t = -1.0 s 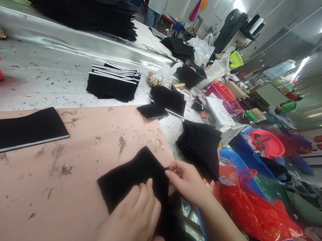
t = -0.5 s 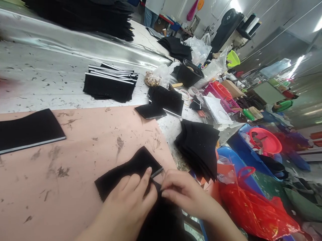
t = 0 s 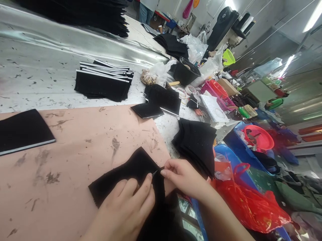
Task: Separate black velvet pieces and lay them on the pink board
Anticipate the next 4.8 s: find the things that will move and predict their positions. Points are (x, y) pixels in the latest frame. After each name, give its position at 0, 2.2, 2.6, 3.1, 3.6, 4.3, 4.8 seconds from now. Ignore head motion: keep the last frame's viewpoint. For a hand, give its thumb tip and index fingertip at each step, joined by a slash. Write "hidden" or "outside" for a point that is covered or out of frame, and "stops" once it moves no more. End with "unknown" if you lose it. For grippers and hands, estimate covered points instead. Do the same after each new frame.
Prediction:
large black velvet piece: (133, 175) (132, 197) (122, 216) (114, 192) outside stops
left hand: (135, 209)/(153, 188) (121, 228)/outside outside (99, 222)/(93, 226) unknown

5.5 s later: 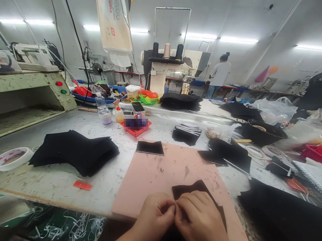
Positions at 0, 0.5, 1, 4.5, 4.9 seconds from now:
large black velvet piece: (201, 189) (201, 189) (201, 189) hidden (190, 175)
small white-edged black velvet piece: (174, 228) (177, 225) (180, 231) (187, 210) (190, 210)
left hand: (175, 206)/(179, 217) (177, 206)/(182, 214) (178, 204)/(182, 213) (167, 206)/(173, 200) (169, 208)/(174, 203)

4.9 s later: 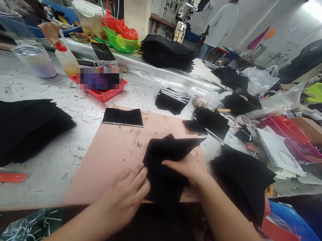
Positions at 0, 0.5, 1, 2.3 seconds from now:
large black velvet piece: (169, 151) (168, 152) (164, 149) (177, 160)
small white-edged black velvet piece: (165, 187) (169, 194) (170, 192) (178, 200)
left hand: (141, 190)/(148, 183) (158, 213)/(163, 181) (159, 213)/(165, 182) (164, 189)/(160, 174)
right hand: (163, 160)/(165, 143) (167, 165)/(166, 148) (180, 167)/(177, 152) (183, 160)/(176, 146)

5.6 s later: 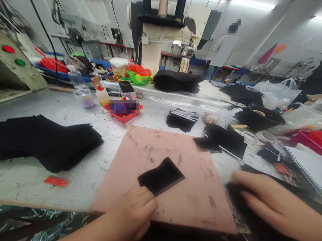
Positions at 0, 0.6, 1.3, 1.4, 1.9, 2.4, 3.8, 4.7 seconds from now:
small white-edged black velvet piece: (161, 177) (157, 180) (156, 181) (156, 181) (157, 183) (157, 182) (159, 179) (163, 172)
large black velvet piece: (252, 211) outside outside outside outside outside (183, 220) (174, 222)
left hand: (143, 216)/(152, 219) (133, 227)/(142, 230) (134, 229)/(143, 228) (134, 228)/(142, 229) (145, 238)/(150, 231) (149, 227)/(156, 222) (163, 202)/(174, 190) (163, 194)/(171, 187)
right hand: (228, 191)/(227, 195) (155, 209)/(157, 214) (154, 204)/(156, 209) (154, 204)/(156, 209) (162, 202)/(166, 200) (167, 192)/(169, 195) (188, 179)/(192, 183) (185, 190)/(175, 178)

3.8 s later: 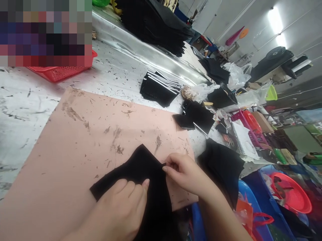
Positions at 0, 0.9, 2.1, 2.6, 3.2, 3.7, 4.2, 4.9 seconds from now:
small white-edged black velvet piece: (128, 173) (133, 162) hidden hidden (164, 142) stops
large black velvet piece: (157, 208) (155, 240) hidden hidden hidden hidden hidden hidden
small white-edged black velvet piece: hidden hidden (156, 94) (158, 93) (134, 229) (130, 230) (137, 234) (142, 237)
left hand: (134, 207)/(149, 185) (135, 201)/(146, 185) (147, 85)/(143, 80) (155, 86)/(152, 81) (141, 212)/(135, 209) (130, 217)/(138, 218) (141, 221)/(142, 221) (147, 235)/(146, 229)
right hand: (166, 168)/(171, 173) (163, 184)/(151, 171) unknown

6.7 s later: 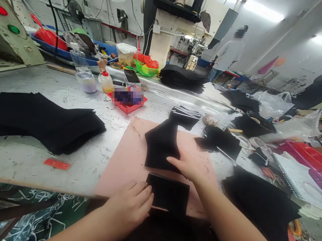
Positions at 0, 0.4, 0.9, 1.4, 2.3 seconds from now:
small white-edged black velvet piece: (162, 133) (168, 137) (167, 138) (166, 135) (165, 131)
large black velvet piece: (162, 153) (167, 159) (166, 157) (170, 157) (175, 156)
small white-edged black velvet piece: (169, 193) (169, 195) (169, 193) (171, 192) (177, 196)
left hand: (151, 206)/(154, 196) (155, 208)/(157, 190) (155, 218)/(156, 191) (156, 221)/(157, 191) (170, 222)/(174, 190)
right hand: (168, 156)/(168, 138) (173, 166)/(176, 138) (172, 167)/(172, 143) (175, 168)/(174, 150) (188, 172)/(184, 157)

